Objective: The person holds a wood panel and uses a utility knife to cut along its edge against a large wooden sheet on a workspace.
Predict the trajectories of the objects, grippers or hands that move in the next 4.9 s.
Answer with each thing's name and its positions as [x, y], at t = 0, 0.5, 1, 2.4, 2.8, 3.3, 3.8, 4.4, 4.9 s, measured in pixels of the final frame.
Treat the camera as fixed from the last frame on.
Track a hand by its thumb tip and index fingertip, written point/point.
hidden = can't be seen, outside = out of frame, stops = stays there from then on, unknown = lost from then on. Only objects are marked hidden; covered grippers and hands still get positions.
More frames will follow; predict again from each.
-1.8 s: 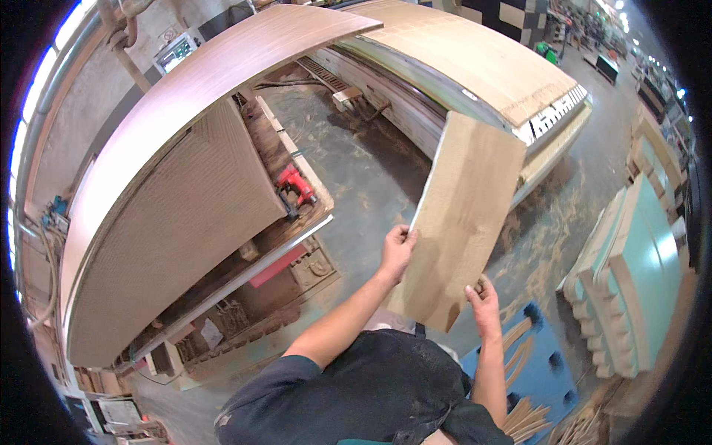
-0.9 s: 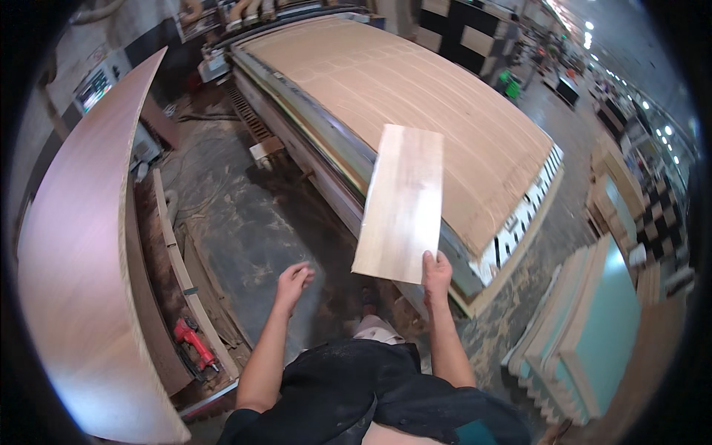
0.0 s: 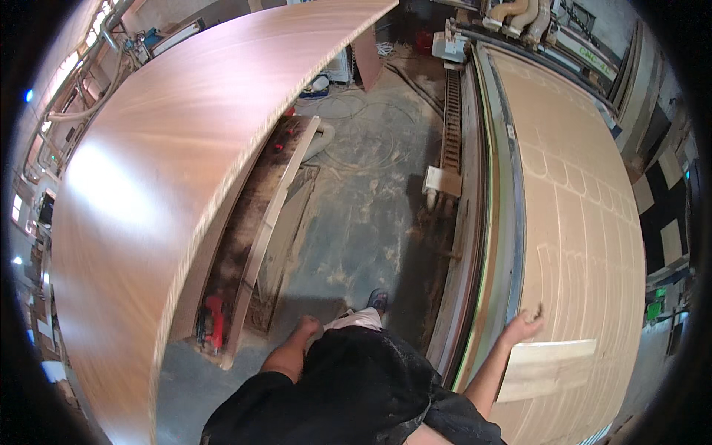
small light wood panel: [550, 368] [550, 368] [550, 368] [550, 368] [551, 370] [541, 385] [520, 415] [532, 403] [534, 404]
red and black utility knife: hidden hidden hidden [306, 314] [349, 376] [330, 410] outside outside outside
left hand: [319, 322]/[317, 324] [321, 234]/[320, 234] [359, 351]/[362, 350] [472, 417]/[482, 425] [537, 364]/[557, 345] [527, 377]/[548, 363] [504, 409]/[525, 393] [517, 394]/[533, 378] [520, 406]/[526, 388]
right hand: [529, 311]/[542, 305] [356, 182]/[354, 175] [313, 155]/[317, 139] [315, 315]/[309, 317] [358, 379]/[351, 386] [340, 411]/[334, 416] outside outside outside

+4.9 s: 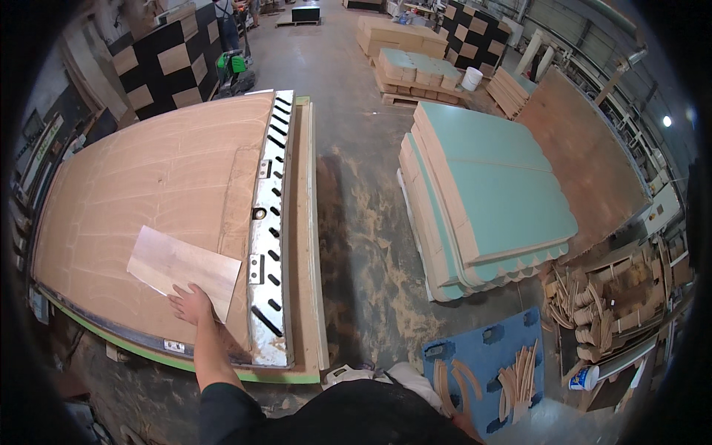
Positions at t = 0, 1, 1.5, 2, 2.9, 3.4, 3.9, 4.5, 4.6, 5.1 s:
small light wood panel: [184, 270] [210, 253] [218, 193] [238, 140] [248, 127] [254, 111] [255, 110] [256, 110] [258, 111] [268, 120]
red and black utility knife: [408, 322] [414, 188] [401, 133] [390, 95] [296, 67] [239, 90] [200, 104] [227, 101] [224, 101] [220, 106]
left hand: [190, 285]/[173, 287] [222, 265]/[205, 280] [228, 200]/[218, 217] [247, 145]/[242, 158] [259, 130]/[260, 139] [257, 109]/[258, 119] unknown
right hand: [450, 410]/[450, 414] [408, 185]/[411, 192] [417, 150]/[422, 158] [382, 93]/[386, 96] [290, 68]/[294, 68] [233, 92]/[236, 93] [204, 104]/[197, 108] [232, 94]/[231, 100] [229, 95]/[228, 100] [225, 103]/[224, 107]

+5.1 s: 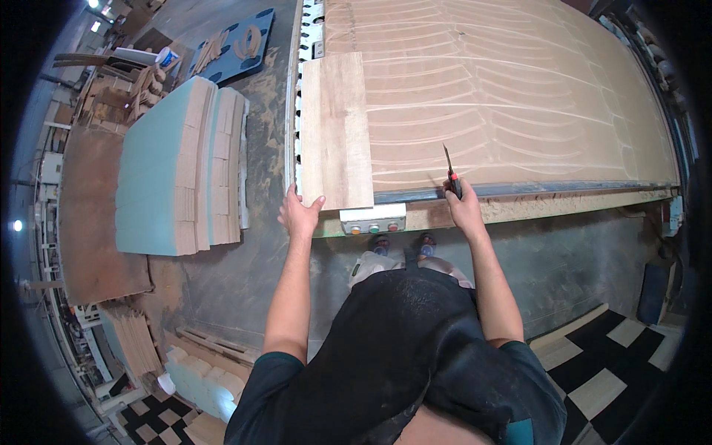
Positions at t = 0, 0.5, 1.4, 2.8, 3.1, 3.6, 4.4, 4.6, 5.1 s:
small light wood panel: [336, 129] [332, 134] [330, 130] [313, 146] [313, 147] [324, 148] [373, 123] [388, 119] [460, 130]
red and black utility knife: [453, 180] [398, 197] [393, 191] [413, 195] [415, 198] [404, 204] [410, 200] [422, 204] [493, 201]
left hand: [322, 200]/[292, 185] [351, 229]/[332, 201] [335, 204]/[312, 169] [295, 205]/[294, 204] [294, 207]/[294, 206] [302, 211]/[300, 210] [338, 185]/[336, 180] [342, 185]/[341, 178] [361, 193]/[360, 183]
right hand: [446, 190]/[446, 185] [396, 207]/[394, 200] [382, 202]/[382, 189] [404, 204]/[403, 197] [405, 205]/[405, 201] [393, 213]/[395, 209] [394, 204]/[397, 206] [406, 204]/[409, 204] [474, 192]/[481, 192]

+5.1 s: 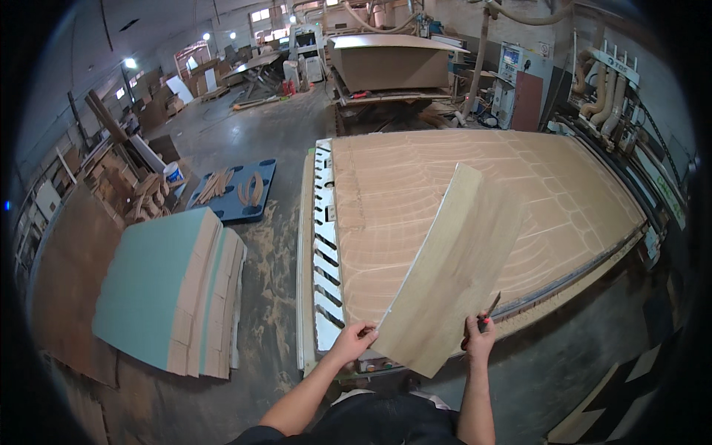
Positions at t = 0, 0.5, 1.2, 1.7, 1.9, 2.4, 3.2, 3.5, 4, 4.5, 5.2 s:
small light wood panel: [453, 273] [446, 312] [412, 308] [387, 294] [389, 293] [388, 293] [376, 286] [377, 286] [374, 279] [372, 272] [368, 272]
red and black utility knife: [486, 318] [496, 319] [457, 307] [439, 296] [445, 310] [443, 344] [429, 328] [430, 329] [423, 327] [420, 321] [416, 323]
left hand: [375, 334]/[373, 327] [361, 334]/[358, 315] [355, 329]/[353, 312] [366, 333]/[358, 313] [368, 335]/[363, 315] [367, 336]/[359, 314] [367, 359]/[353, 319] [365, 361]/[354, 321] [364, 348]/[353, 317] [364, 341]/[351, 314] [361, 341]/[347, 314]
right hand: [470, 316]/[475, 315] [480, 323]/[481, 321] [442, 312]/[445, 308] [426, 302]/[428, 294] [434, 315]/[433, 308] [435, 350]/[434, 334] [420, 335]/[423, 321] [421, 337]/[422, 323] [418, 332]/[419, 319] [415, 326]/[416, 312] [414, 327]/[415, 315]

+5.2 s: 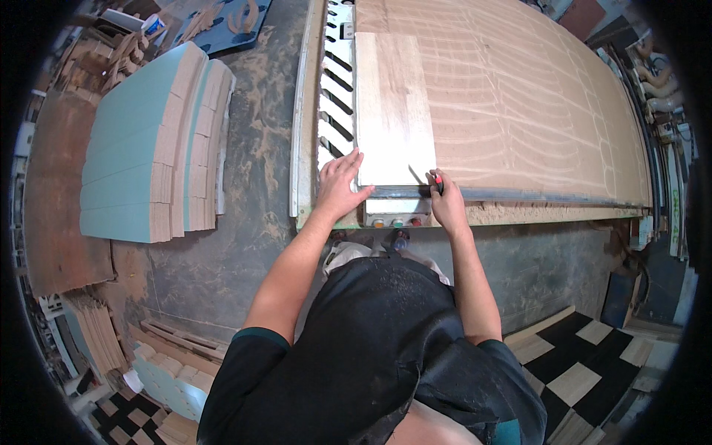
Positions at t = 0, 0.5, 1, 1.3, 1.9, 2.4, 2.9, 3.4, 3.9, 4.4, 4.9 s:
small light wood panel: [394, 107] [392, 108] [392, 105] [395, 107] [398, 109] [398, 105] [393, 105] [395, 110] [389, 115] [371, 117] [379, 121]
red and black utility knife: [438, 181] [453, 167] [447, 177] [451, 176] [434, 184] [434, 175] [436, 173] [435, 182] [421, 189] [415, 197] [443, 184]
left hand: [371, 189]/[360, 153] [383, 187]/[371, 153] [377, 188]/[368, 154] [379, 189]/[370, 153] [370, 190]/[364, 155] [375, 184]/[359, 151] [377, 184]/[369, 151] [374, 191]/[368, 160] [364, 201]/[358, 173] [346, 179]/[341, 174] [362, 186]/[362, 192]
right hand: [435, 186]/[438, 172] [451, 176]/[447, 162] [443, 178]/[442, 168] [445, 179]/[444, 169] [427, 191]/[437, 171] [432, 184]/[435, 166] [433, 182]/[436, 164] [429, 192]/[432, 174] [427, 192]/[420, 181] [415, 206]/[411, 192] [425, 186]/[429, 179]

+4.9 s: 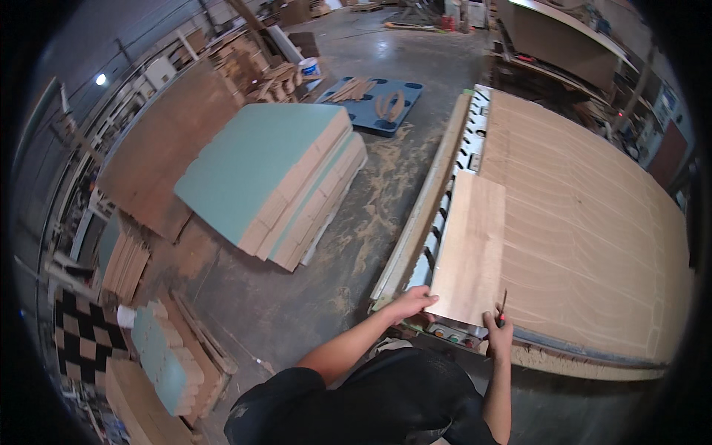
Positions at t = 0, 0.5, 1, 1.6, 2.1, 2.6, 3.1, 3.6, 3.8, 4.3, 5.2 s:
small light wood panel: [469, 248] [465, 245] [437, 246] [487, 248] [475, 241] [405, 202] [388, 229] [411, 226] [414, 229] [416, 233] [430, 230]
red and black utility knife: [502, 316] [504, 326] [501, 332] [505, 323] [499, 321] [465, 328] [466, 330] stops
left hand: [437, 296]/[434, 302] [439, 260]/[439, 254] [392, 179]/[394, 173] [449, 298]/[447, 285] [430, 295]/[431, 292] [385, 209]/[399, 208] [385, 222]/[427, 211] [437, 204]/[481, 212] [442, 205]/[485, 217] [450, 210]/[482, 224] [441, 221]/[476, 233]
right hand: [486, 313]/[492, 309] [485, 329]/[486, 324] [483, 337]/[483, 332] [496, 317]/[494, 316] [483, 319]/[482, 317] [445, 328]/[444, 304] [448, 328]/[442, 314] [457, 333]/[451, 308] [456, 334]/[450, 308] [447, 337]/[443, 313] [448, 332]/[447, 319]

